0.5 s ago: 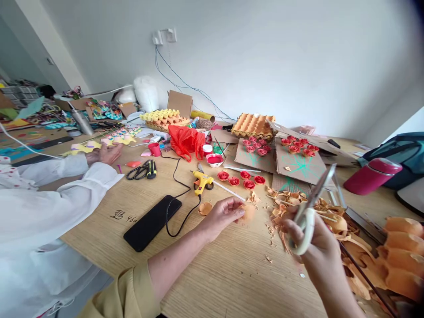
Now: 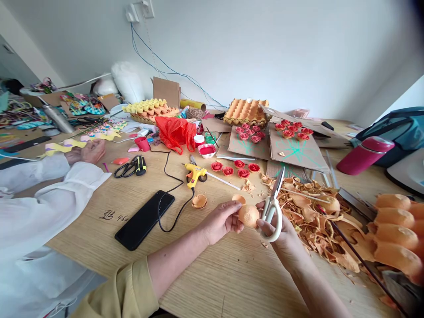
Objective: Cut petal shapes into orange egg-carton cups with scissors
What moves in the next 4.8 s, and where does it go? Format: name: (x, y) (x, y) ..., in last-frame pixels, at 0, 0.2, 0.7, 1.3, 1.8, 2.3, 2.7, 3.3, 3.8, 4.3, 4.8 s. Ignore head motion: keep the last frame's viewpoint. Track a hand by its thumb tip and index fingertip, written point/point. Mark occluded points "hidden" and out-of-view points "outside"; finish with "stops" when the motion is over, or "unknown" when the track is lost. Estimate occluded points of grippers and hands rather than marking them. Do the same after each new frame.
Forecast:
orange egg-carton cup: (248, 216) (249, 218) (248, 226) (249, 227) (250, 226) (251, 225) (251, 226) (246, 229) (253, 220) (250, 224) (252, 227)
left hand: (243, 203)/(243, 213) (245, 204)/(239, 212) (245, 212)/(240, 220) (241, 218)/(243, 222) (245, 213)/(244, 216) (247, 214)/(245, 217) (249, 212)/(246, 212) (246, 220)/(242, 224) (249, 213)/(245, 214) (241, 215)/(244, 219) (246, 216)/(244, 221)
right hand: (258, 218)/(257, 207) (257, 220)/(256, 209) (256, 226)/(255, 213) (254, 226)/(255, 216) (258, 227)/(259, 215) (259, 226)/(260, 214) (262, 226)/(261, 212) (253, 231)/(256, 217) (263, 218)/(263, 210) (256, 224)/(258, 215) (260, 222)/(260, 213)

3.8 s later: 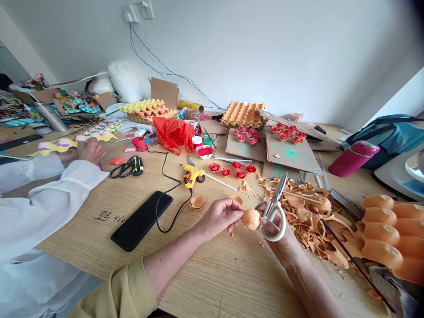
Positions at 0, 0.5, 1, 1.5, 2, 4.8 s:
right hand: (259, 217)/(260, 210) (253, 223)/(255, 215) (257, 221)/(257, 213) (265, 218)/(264, 209) (261, 216)/(262, 208) (260, 217)/(262, 208)

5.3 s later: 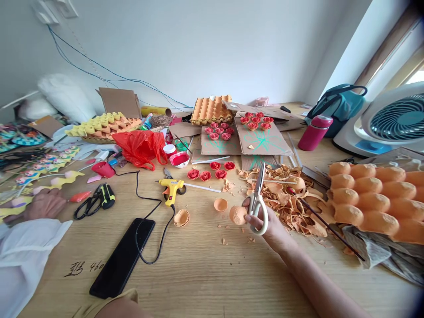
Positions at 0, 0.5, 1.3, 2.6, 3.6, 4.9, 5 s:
white-handled scissors: (258, 199) (259, 199) (257, 201) (242, 228) (243, 230) (241, 226) (240, 226)
orange egg-carton cup: (238, 215) (241, 212) (234, 212) (219, 202) (222, 208) stops
right hand: (244, 219)/(245, 208) (244, 216)/(245, 208) (241, 217)/(245, 209) (241, 237)/(245, 234) (243, 239)/(251, 237) (242, 236)/(247, 233) (241, 236)/(247, 233)

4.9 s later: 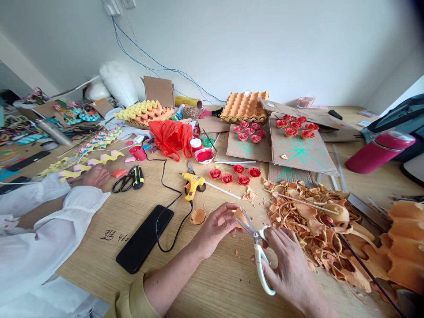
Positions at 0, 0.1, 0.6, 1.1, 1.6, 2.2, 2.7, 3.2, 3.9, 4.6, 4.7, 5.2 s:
left hand: (239, 219)/(240, 213) (239, 220)/(240, 213) (238, 220)/(239, 211) (239, 221)/(238, 207) (242, 226)/(240, 210) (242, 226)/(239, 208) (244, 233)/(241, 212) (243, 232)/(241, 211) (245, 237)/(243, 215) (243, 231)/(242, 212) stops
right hand: (258, 254)/(264, 253) (257, 254)/(264, 253) (255, 254)/(269, 264) (257, 250)/(265, 257) (256, 256)/(264, 259) (255, 256)/(263, 258) (256, 258)/(265, 263) (257, 259)/(269, 268) (255, 258)/(268, 266) (254, 258)/(265, 263) (254, 258)/(265, 262) (256, 259)/(270, 269)

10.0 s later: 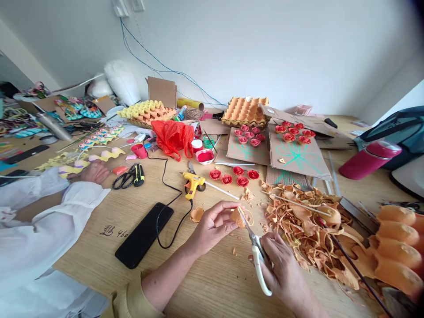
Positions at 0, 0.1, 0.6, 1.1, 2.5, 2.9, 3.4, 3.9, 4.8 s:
white-handled scissors: (254, 245) (258, 247) (298, 230) (265, 242) (253, 247) (253, 246) (255, 246) (269, 238) (288, 236)
orange egg-carton cup: (237, 217) (239, 217) (239, 219) (239, 217) (233, 221) (233, 220) (233, 216) (238, 220) (247, 235)
left hand: (239, 225)/(240, 208) (238, 224)/(240, 207) (230, 218)/(241, 207) (232, 219)/(239, 205) (241, 234)/(237, 214) (241, 233)/(237, 213) (237, 226)/(234, 207) (232, 221)/(241, 207) (243, 230)/(256, 229)
right hand: (253, 254)/(265, 266) (256, 251)/(264, 261) (301, 243)/(278, 238) (258, 250)/(261, 252) (250, 258)/(263, 266) (250, 258)/(265, 268) (254, 253)/(266, 266) (260, 246)/(260, 247) (262, 246)/(265, 235)

